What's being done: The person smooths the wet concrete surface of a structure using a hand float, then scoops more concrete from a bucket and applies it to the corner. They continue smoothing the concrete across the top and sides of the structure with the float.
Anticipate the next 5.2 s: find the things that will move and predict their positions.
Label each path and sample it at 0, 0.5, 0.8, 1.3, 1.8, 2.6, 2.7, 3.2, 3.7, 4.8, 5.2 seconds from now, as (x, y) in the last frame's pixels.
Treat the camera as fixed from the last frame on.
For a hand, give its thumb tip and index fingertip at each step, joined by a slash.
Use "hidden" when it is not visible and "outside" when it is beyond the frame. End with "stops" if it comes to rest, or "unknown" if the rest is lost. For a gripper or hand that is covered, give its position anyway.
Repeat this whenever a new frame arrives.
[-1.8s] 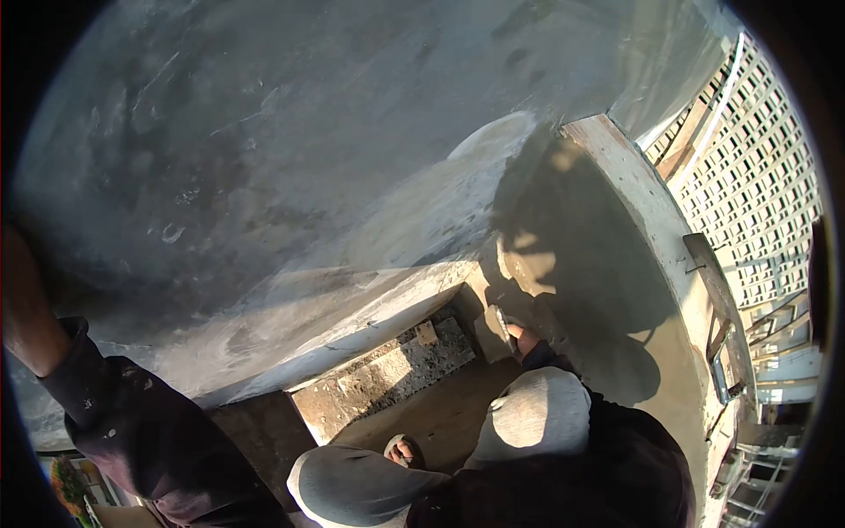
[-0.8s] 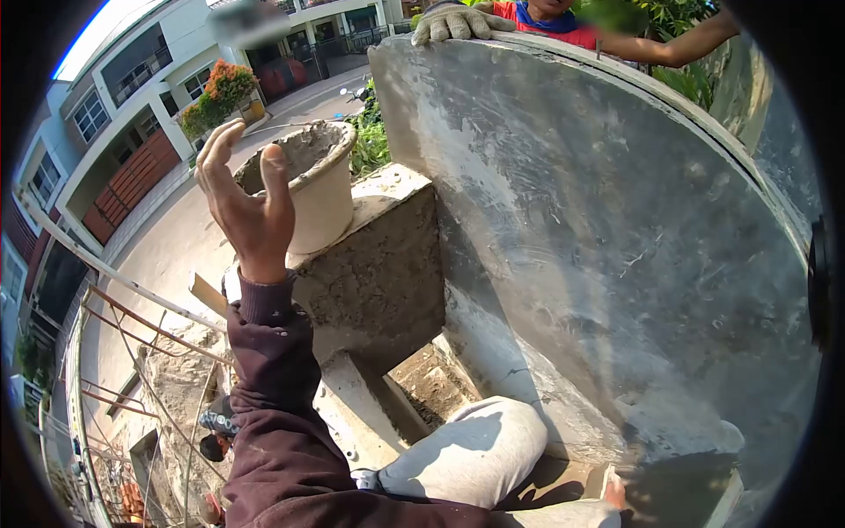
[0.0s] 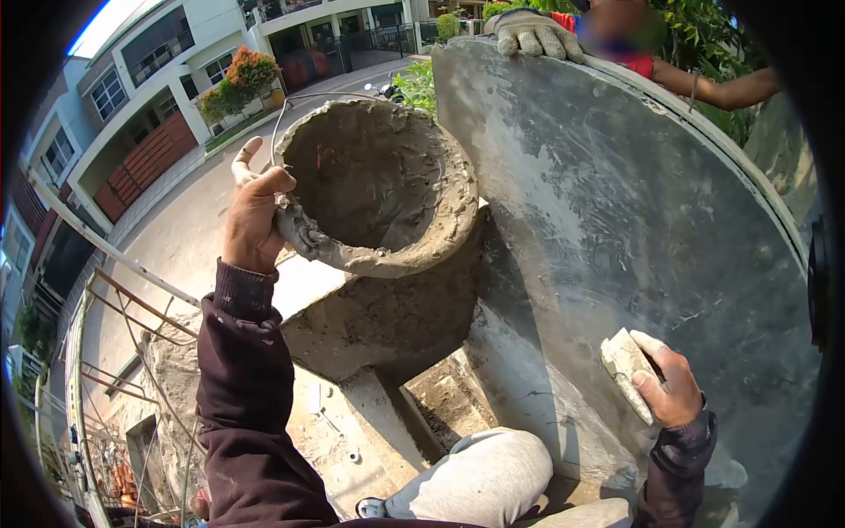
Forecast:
small cement-covered hand float: (629, 374) (462, 230) (472, 254) (619, 450) (660, 526) (659, 509) (659, 507) (661, 502) (649, 504) (659, 502) (634, 505)
concrete bucket with wire handle: (376, 185) (443, 219) (442, 217) (423, 155) hidden hidden hidden hidden hidden hidden hidden
left hand: (292, 178)/(266, 142) (410, 197)/(389, 115) (418, 190)/(394, 110) unknown
right hand: (635, 376)/(636, 338) (469, 225)/(485, 219) (484, 233)/(466, 230) unknown

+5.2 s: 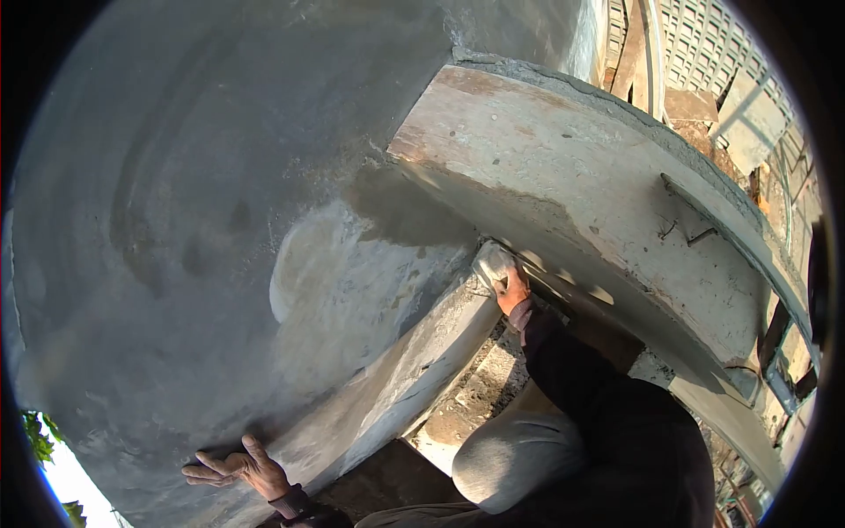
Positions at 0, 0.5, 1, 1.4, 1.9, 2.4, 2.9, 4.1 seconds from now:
small cement-covered hand float: (494, 265) (478, 253) (458, 242) (432, 233) (480, 260) (454, 248) (404, 225) (392, 226)
right hand: (494, 281)/(500, 251) (480, 272)/(488, 241) (469, 266)/(475, 233) (447, 263)/(457, 221) (482, 276)/(485, 243) (462, 270)/(465, 230) (425, 257)/(422, 203) (413, 260)/(419, 198)

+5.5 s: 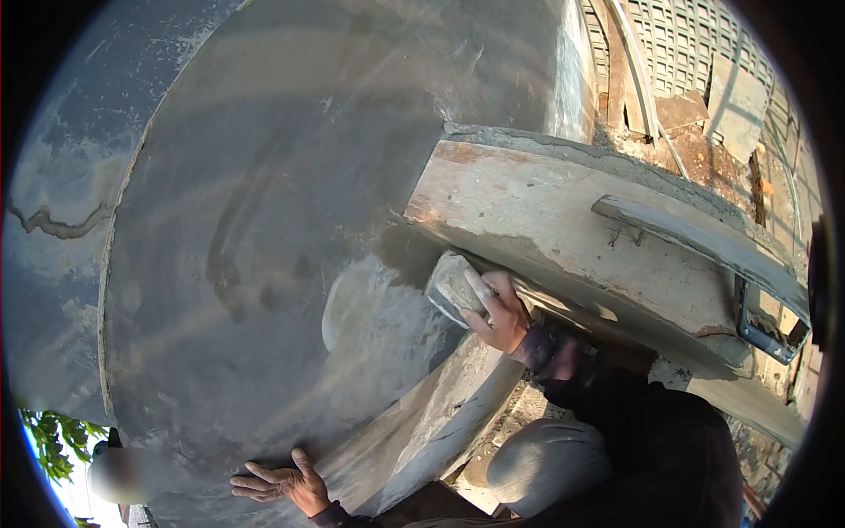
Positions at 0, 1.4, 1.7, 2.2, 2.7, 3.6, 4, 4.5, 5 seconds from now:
small cement-covered hand float: (456, 288) (501, 338) (486, 317) (445, 391) (434, 278) hidden hidden (443, 280) (441, 256)
left hand: (295, 450)/(242, 465) (298, 455)/(242, 467) (302, 451)/(244, 463) (301, 449)/(244, 459) (299, 463)/(274, 456) (430, 465)/(422, 448) (425, 487)/(428, 480) (416, 465)/(413, 447) (432, 450)/(438, 433)
right hand: (465, 310)/(467, 267) (502, 335)/(506, 314) (491, 320)/(492, 300) (470, 371)/(459, 339) (465, 240)/(469, 182) (162, 505)/(136, 482) (220, 455)/(194, 431) (486, 422)/(484, 412) (456, 284)/(443, 235)

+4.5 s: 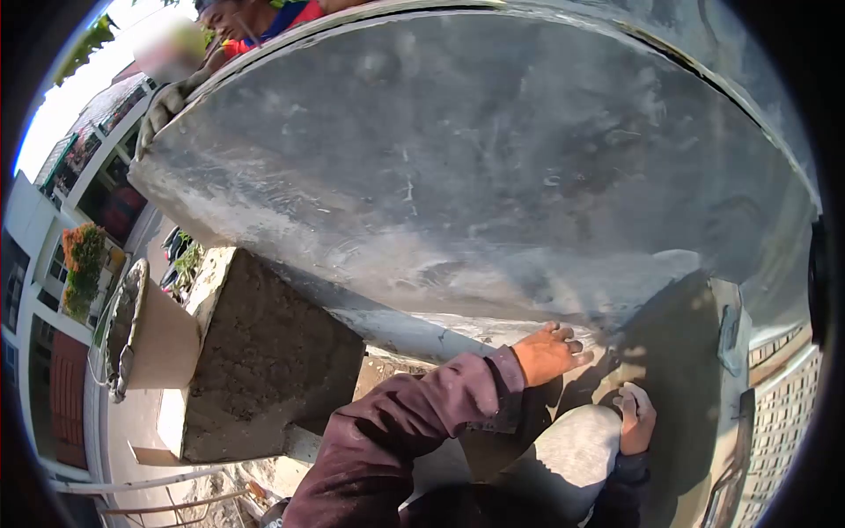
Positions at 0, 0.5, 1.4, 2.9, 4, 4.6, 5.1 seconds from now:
small cement-covered hand float: (733, 338) (743, 334) (592, 329) (343, 197) (206, 246) (191, 230) (190, 228)
left hand: (564, 360)/(588, 351) (571, 364)/(585, 361) (546, 343)/(572, 305) (330, 168)/(282, 191) (184, 244)/(196, 262) (174, 227)/(181, 247) (175, 217)/(182, 243)
right hand: (630, 394)/(626, 388) (737, 346)/(759, 338) (608, 317)/(569, 319) (313, 16)/(304, 12) (321, 21)/(335, 18) (356, 19)/(371, 16) (326, 24)/(346, 19)

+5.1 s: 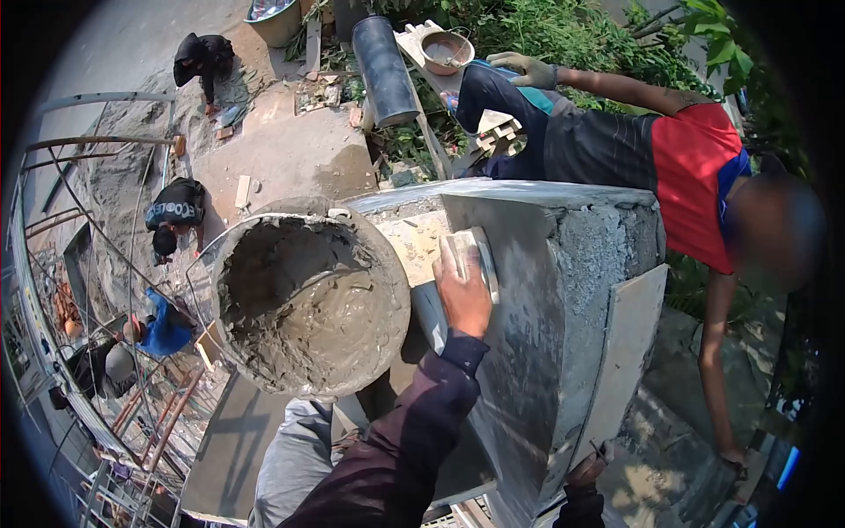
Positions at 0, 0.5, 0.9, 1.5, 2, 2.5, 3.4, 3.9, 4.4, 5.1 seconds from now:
small cement-covered hand float: (470, 264) (479, 241) (450, 225) (453, 247) (449, 234) (472, 401) (400, 496) outside outside outside
left hand: (482, 262)/(447, 246) (500, 265)/(458, 235) (457, 220)/(430, 209) (462, 233)/(440, 225) (460, 238)/(446, 230) (488, 382)/(464, 358) (415, 509)/(410, 489) outside/(377, 527) unknown
right hand: (589, 455)/(602, 444) (588, 458)/(604, 444) (589, 456)/(603, 442) (587, 457)/(602, 443) (595, 452)/(608, 442) (593, 455)/(607, 443) (594, 464)/(608, 454) (552, 515)/(560, 506) outside outside

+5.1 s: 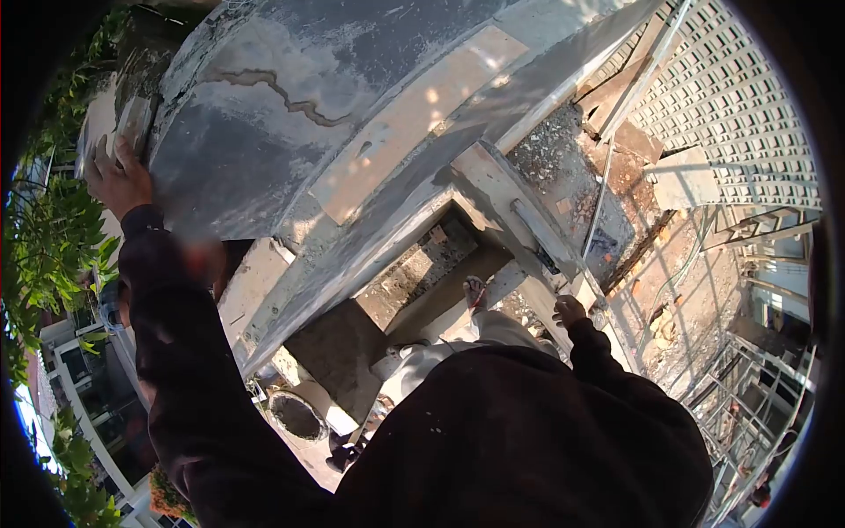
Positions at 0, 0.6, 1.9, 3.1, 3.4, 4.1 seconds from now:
concrete bucket with wire handle: (296, 414) (296, 414) (296, 414) (298, 415) (266, 427) (202, 349)
left hand: (121, 138)/(103, 135) (346, 361)/(334, 353) (367, 457)/(364, 454) (276, 432)/(284, 436) (231, 441)/(240, 442) (147, 381)/(152, 366)
right hand: (556, 304)/(556, 301) (574, 273)/(572, 271) (138, 240)/(129, 223) (150, 212)/(140, 214) (145, 233)/(136, 237) (138, 253)/(129, 261)

